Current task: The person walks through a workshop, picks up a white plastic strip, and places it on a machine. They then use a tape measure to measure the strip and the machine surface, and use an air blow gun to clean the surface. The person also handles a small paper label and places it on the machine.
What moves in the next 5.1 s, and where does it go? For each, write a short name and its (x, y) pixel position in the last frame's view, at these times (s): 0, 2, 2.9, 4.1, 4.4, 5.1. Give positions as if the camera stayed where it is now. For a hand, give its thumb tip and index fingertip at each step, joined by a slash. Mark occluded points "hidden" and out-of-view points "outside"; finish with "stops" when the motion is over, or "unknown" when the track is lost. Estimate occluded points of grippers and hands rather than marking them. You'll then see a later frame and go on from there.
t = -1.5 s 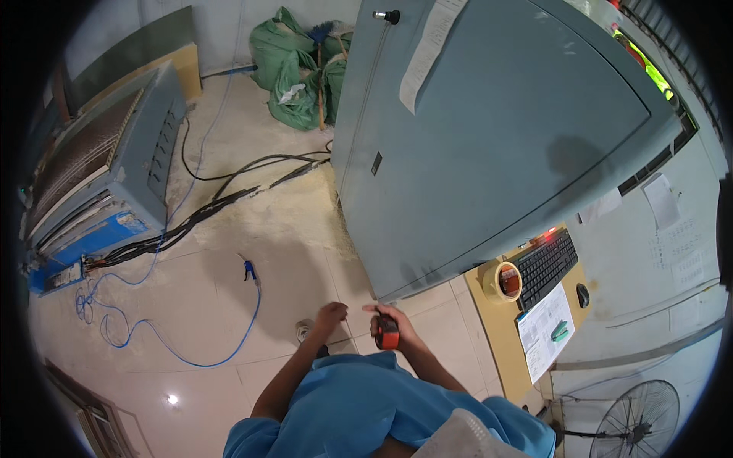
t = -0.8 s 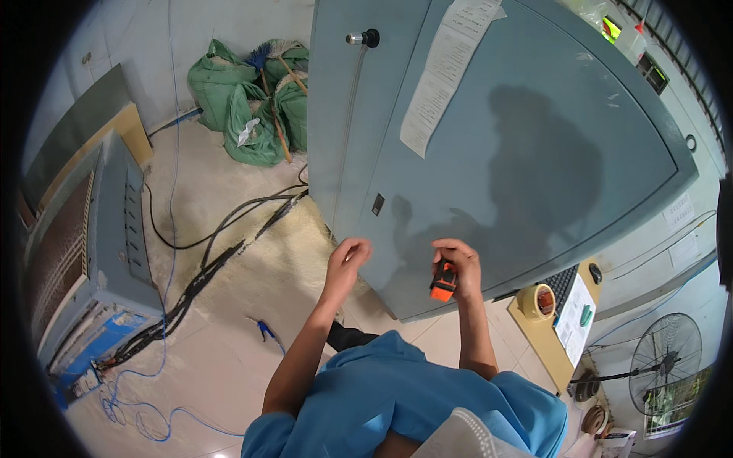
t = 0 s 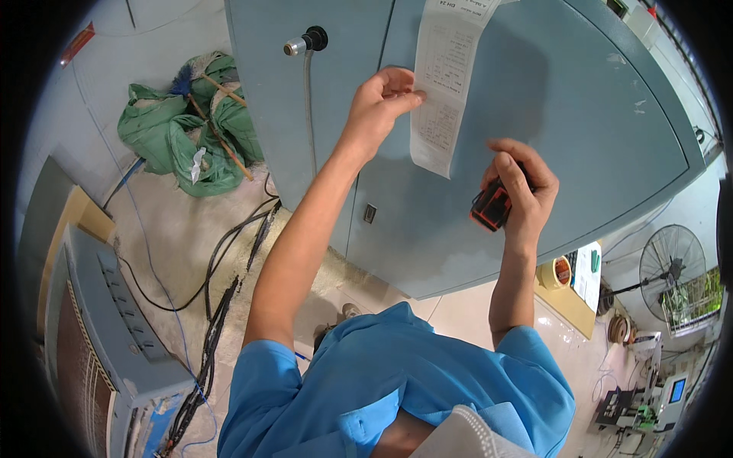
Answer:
orange and black tape measure: (495, 203) (467, 63) (438, 108) (574, 134) (538, 171) (192, 274)
small white paper label: hidden hidden (389, 90) (531, 54) (477, 104) (186, 263)
long white label strip: (444, 82) (419, 49) (408, 49) (393, 88) (374, 113) (374, 113)
left hand: (423, 92)/(416, 79) (421, 80)/(423, 64) (388, 100)/(391, 87) (400, 75)/(405, 63) (389, 86)/(389, 72) (207, 281)/(186, 270)
right hand: (499, 158)/(491, 147) (440, 56)/(435, 42) (403, 94)/(411, 85) (567, 70)/(564, 56) (529, 109)/(515, 100) (184, 267)/(189, 271)

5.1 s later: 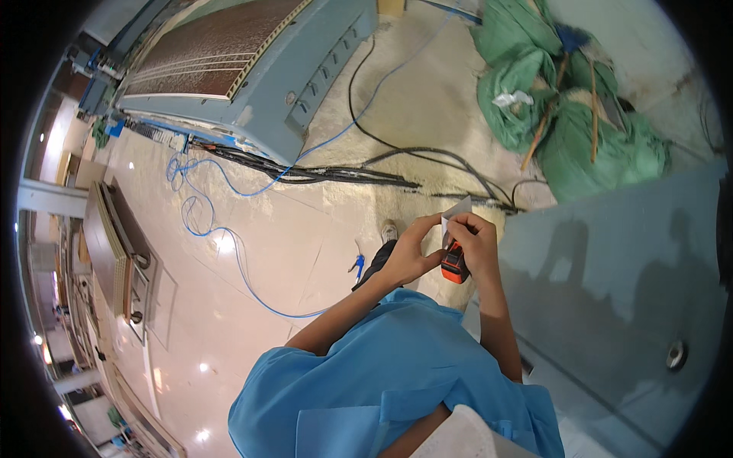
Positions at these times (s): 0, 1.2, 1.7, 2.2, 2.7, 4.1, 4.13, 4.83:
orange and black tape measure: (455, 262) (404, 10) outside outside stops
small white paper label: (455, 218) (334, 10) (315, 2) (284, 17) (280, 1) outside outside (282, 2)
left hand: (444, 255)/(445, 216) (334, 10)/(329, 10) (317, 1)/(312, 3) (287, 14)/(282, 20) outside/(276, 3) outside/(270, 2) outside/(271, 1) outside/(280, 5)
right hand: (451, 223)/(447, 227) (402, 7)/(403, 14) outside outside (285, 27)/(270, 30) outside (282, 2)/outside outside

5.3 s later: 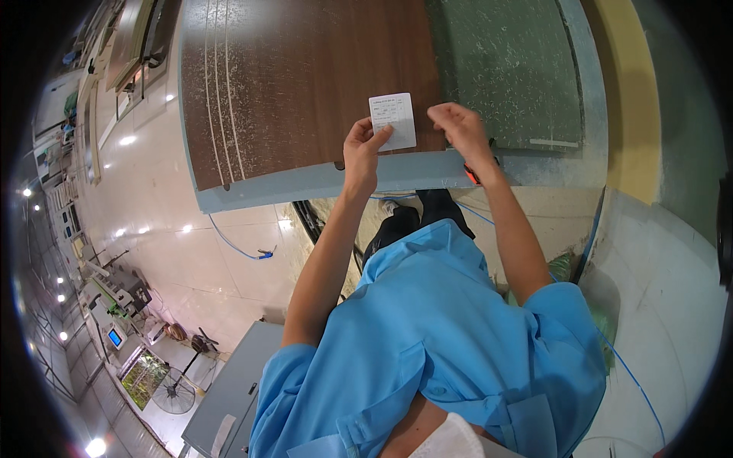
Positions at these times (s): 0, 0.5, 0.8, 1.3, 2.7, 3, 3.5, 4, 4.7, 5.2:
orange and black tape measure: (473, 173) (473, 173) (473, 173) (473, 173) (473, 173) (473, 173) (473, 166) (394, 266) (437, 222) (362, 187)
small white paper label: (393, 121) (402, 115) (401, 109) (400, 109) (396, 100) (398, 106) stops
left hand: (389, 127)/(382, 119) (394, 116)/(390, 116) (394, 110)/(385, 113) (394, 111)/(376, 109) (364, 125)/(345, 119) (360, 184)/(347, 176) (402, 242)/(400, 235) (386, 244)/(394, 236) (234, 229)/(235, 231) (305, 241)/(309, 243)
right hand: (433, 110)/(434, 118) (417, 120)/(420, 121) (417, 115)/(421, 117) (417, 114)/(422, 116) (384, 113)/(394, 87) (391, 124)/(399, 94) (467, 170)/(488, 140) (398, 265)/(388, 222) (430, 220)/(421, 204) (351, 178)/(358, 165)

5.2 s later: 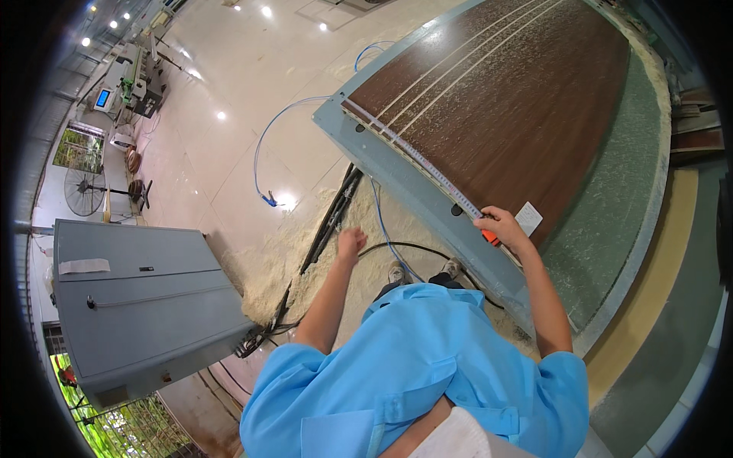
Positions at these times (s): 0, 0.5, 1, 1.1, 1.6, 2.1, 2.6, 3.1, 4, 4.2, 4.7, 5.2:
orange and black tape measure: (490, 234) (521, 235) (549, 270) (547, 273) (545, 274) (545, 274) (545, 274) (469, 304) (535, 264) (581, 173) (599, 112) (561, 202)
left hand: (358, 224)/(358, 228) (354, 269)/(356, 273) (370, 240)/(368, 240) (373, 237)/(371, 236) (367, 245)/(365, 246) (369, 246)/(367, 245) (368, 251)/(366, 251) (470, 256)/(469, 263) (519, 195)/(526, 182) (490, 209)/(502, 192) stops
right hand: (476, 223)/(479, 221) (511, 232)/(517, 214) (537, 278)/(547, 260) (535, 280)/(545, 263) (533, 281)/(544, 262) (532, 280)/(545, 262) (532, 280)/(544, 263) (473, 296)/(469, 292) (541, 253)/(536, 254) (586, 161)/(579, 172) (603, 97)/(598, 109) (565, 187)/(562, 199)

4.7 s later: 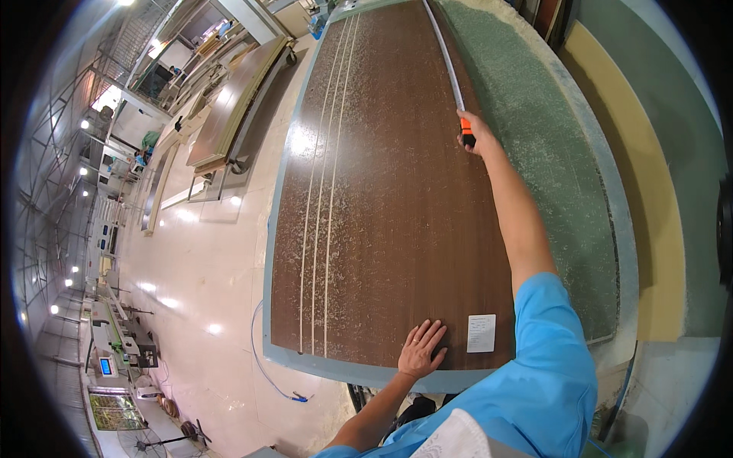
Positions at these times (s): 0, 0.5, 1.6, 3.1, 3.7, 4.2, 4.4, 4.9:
orange and black tape measure: (466, 132) (502, 279) (503, 382) (345, 451) (323, 445) (270, 406) (245, 400) (205, 402)
left hand: (445, 350)/(443, 327) (444, 347)/(443, 324) (361, 395)/(364, 385) (304, 395)/(314, 393) (277, 416)/(279, 416) (278, 436)/(276, 436) (269, 443)/(268, 443) (223, 429)/(224, 423)
right hand: (456, 111)/(464, 126) (494, 265)/(504, 266) (487, 386)/(512, 371) (325, 448)/(331, 447) (287, 447)/(298, 455) (237, 411)/(247, 416) (212, 410)/(225, 412) (195, 414)/(201, 412)

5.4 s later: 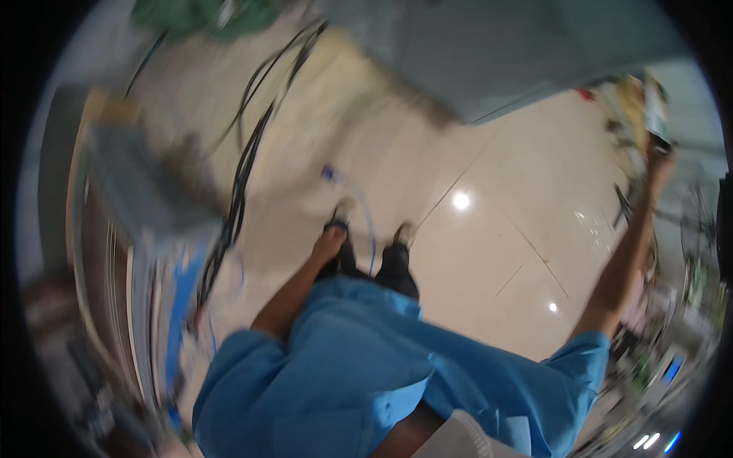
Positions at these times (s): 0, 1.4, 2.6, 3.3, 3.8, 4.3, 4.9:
blue air blow gun with hose: (330, 174) (327, 251) (161, 230) (136, 209) (125, 229) (114, 246) (118, 295)
left hand: (345, 233)/(341, 234) (389, 303)/(380, 304) (229, 341)/(237, 339) (204, 340)/(206, 340) (188, 331)/(191, 333) (212, 345)/(217, 346) (198, 373)/(199, 371)
right hand: (649, 136)/(658, 140) (360, 269)/(363, 269) (159, 229)/(162, 237) (133, 203)/(140, 207) (121, 229)/(128, 228) (109, 249)/(115, 250) (113, 304)/(118, 300)

